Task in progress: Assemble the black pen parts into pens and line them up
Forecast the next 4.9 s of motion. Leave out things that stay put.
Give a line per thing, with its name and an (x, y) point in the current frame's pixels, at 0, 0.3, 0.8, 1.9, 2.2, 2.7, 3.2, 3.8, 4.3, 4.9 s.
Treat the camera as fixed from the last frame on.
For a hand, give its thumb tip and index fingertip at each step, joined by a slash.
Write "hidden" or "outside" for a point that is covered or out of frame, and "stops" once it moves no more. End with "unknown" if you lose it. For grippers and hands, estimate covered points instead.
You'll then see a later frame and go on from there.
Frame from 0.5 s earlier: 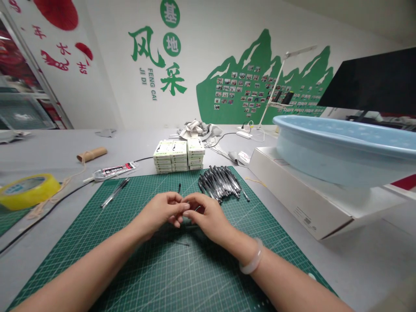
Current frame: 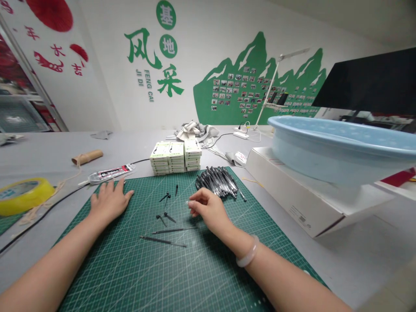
clear pen cap: (188, 204) (194, 199) (192, 201) (194, 200) (194, 199) hidden hidden (198, 201) stops
short black pen part: (176, 190) (176, 190) (176, 190) (176, 190) (176, 190) (176, 190) (176, 190) (178, 189) (179, 188) (193, 198)
left hand: (133, 188)/(124, 179) (151, 196)/(150, 188) (154, 197)/(153, 186) (159, 175)/(160, 176) (159, 177)/(161, 177) (155, 175)/(157, 172) (157, 179)/(157, 179) (186, 186)/(187, 185) (183, 186)/(183, 186) (193, 197)/(189, 197)
right hand: (189, 203)/(192, 201) (193, 200)/(199, 198) (192, 201)/(198, 199) (196, 200)/(190, 199) (196, 200)/(191, 199) (196, 200)/(191, 198) (197, 199)/(191, 197) (196, 192)/(195, 190) (194, 194)/(197, 192) (190, 202)/(194, 196)

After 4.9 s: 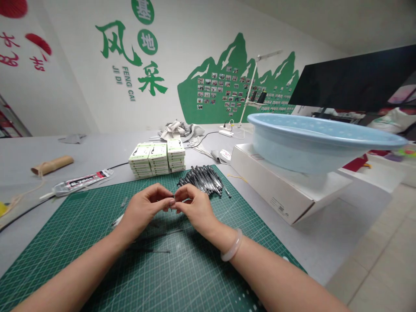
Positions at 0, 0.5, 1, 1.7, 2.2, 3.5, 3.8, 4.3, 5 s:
clear pen barrel with black grip: hidden hidden hidden (136, 208) (157, 217) (167, 221) (169, 215) stops
short black pen part: (174, 201) (176, 198) (177, 199) (179, 196) (184, 193) (182, 198) (184, 187) (184, 190) (182, 191)
left hand: (175, 200)/(171, 200) (174, 200)/(174, 198) (175, 199)/(177, 207) (136, 206)/(135, 207) (162, 211)/(159, 214) (177, 214)/(171, 217) (176, 211)/(171, 217) stops
right hand: (172, 205)/(176, 198) (170, 203)/(179, 200) (169, 207)/(180, 195) (177, 198)/(180, 191) (188, 184)/(190, 187) (182, 189)/(186, 191) (187, 182)/(186, 181) (187, 184)/(187, 184) (183, 187)/(184, 187)

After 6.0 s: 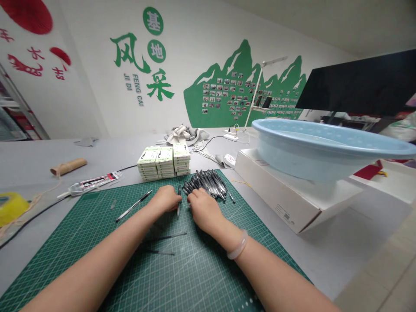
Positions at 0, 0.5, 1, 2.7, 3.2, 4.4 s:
clear pen barrel with black grip: (179, 201) (185, 196) hidden hidden hidden hidden
left hand: (181, 198)/(177, 207) (151, 198)/(151, 200) (152, 205)/(152, 205) unknown
right hand: (193, 200)/(190, 202) (192, 196)/(188, 195) (170, 218)/(173, 210) (180, 215)/(175, 212) (174, 208)/(176, 205) (177, 207)/(177, 196)

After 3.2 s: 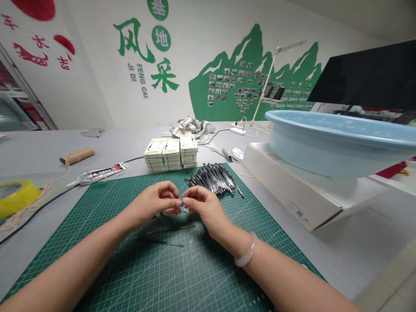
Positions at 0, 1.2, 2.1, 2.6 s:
right hand: (184, 200)/(185, 198) (186, 199)/(186, 188) (186, 200)/(190, 197) (185, 201)/(188, 199)

